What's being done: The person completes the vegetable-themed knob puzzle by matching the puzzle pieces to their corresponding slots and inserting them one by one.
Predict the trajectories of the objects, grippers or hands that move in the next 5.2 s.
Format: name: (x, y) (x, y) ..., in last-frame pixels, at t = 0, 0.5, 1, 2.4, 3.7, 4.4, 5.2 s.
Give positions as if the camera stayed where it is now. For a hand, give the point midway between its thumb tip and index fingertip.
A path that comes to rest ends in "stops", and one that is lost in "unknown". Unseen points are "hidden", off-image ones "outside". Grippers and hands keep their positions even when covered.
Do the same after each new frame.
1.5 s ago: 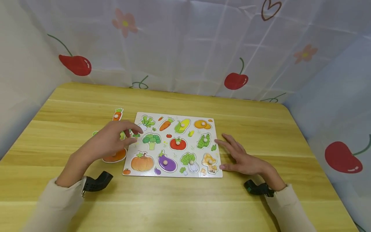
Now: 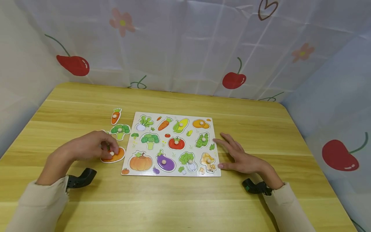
orange pumpkin puzzle piece: (113, 154) (113, 153) (114, 152) (137, 159) (141, 163) stops
left hand: (116, 156) (116, 156) (116, 155) (138, 161) (143, 165) (142, 162) (115, 145)

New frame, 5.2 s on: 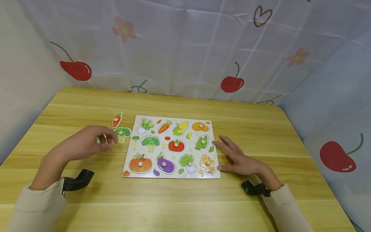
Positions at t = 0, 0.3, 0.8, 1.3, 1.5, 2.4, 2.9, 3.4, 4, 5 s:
white radish puzzle piece: (101, 141) (101, 141) (101, 141) (101, 143) (101, 143) (103, 141) (114, 137) (128, 130) (141, 126) (144, 126)
left hand: (116, 147) (109, 145) (102, 143) (103, 144) (104, 145) (106, 144) (117, 140) (131, 132) (144, 128) (147, 127)

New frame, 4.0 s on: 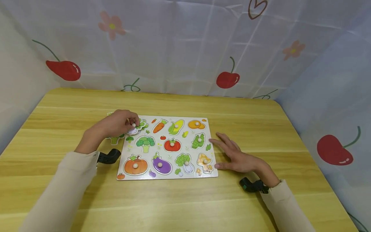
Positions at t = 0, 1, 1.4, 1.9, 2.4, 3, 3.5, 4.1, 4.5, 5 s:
orange carrot puzzle piece: (109, 121) (109, 121) (109, 121) (109, 121) (109, 121) (109, 121) (109, 121) (109, 121) (109, 120) (117, 118)
left hand: (138, 128) (141, 127) (141, 127) (134, 121) (126, 119) (117, 120) (112, 121) (113, 122) (112, 121) (119, 120)

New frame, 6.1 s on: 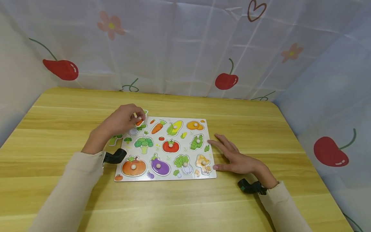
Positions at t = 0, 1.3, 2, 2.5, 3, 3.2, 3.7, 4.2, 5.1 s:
orange carrot puzzle piece: (141, 119) (157, 127) stops
green broccoli puzzle piece: (113, 137) (113, 137) (113, 137) (113, 137) (113, 137) (113, 137) (113, 135) (113, 136) (131, 135)
left hand: (144, 121) (159, 129) (154, 126) (141, 129) (119, 129) (113, 132) (116, 136) (117, 137) (133, 136)

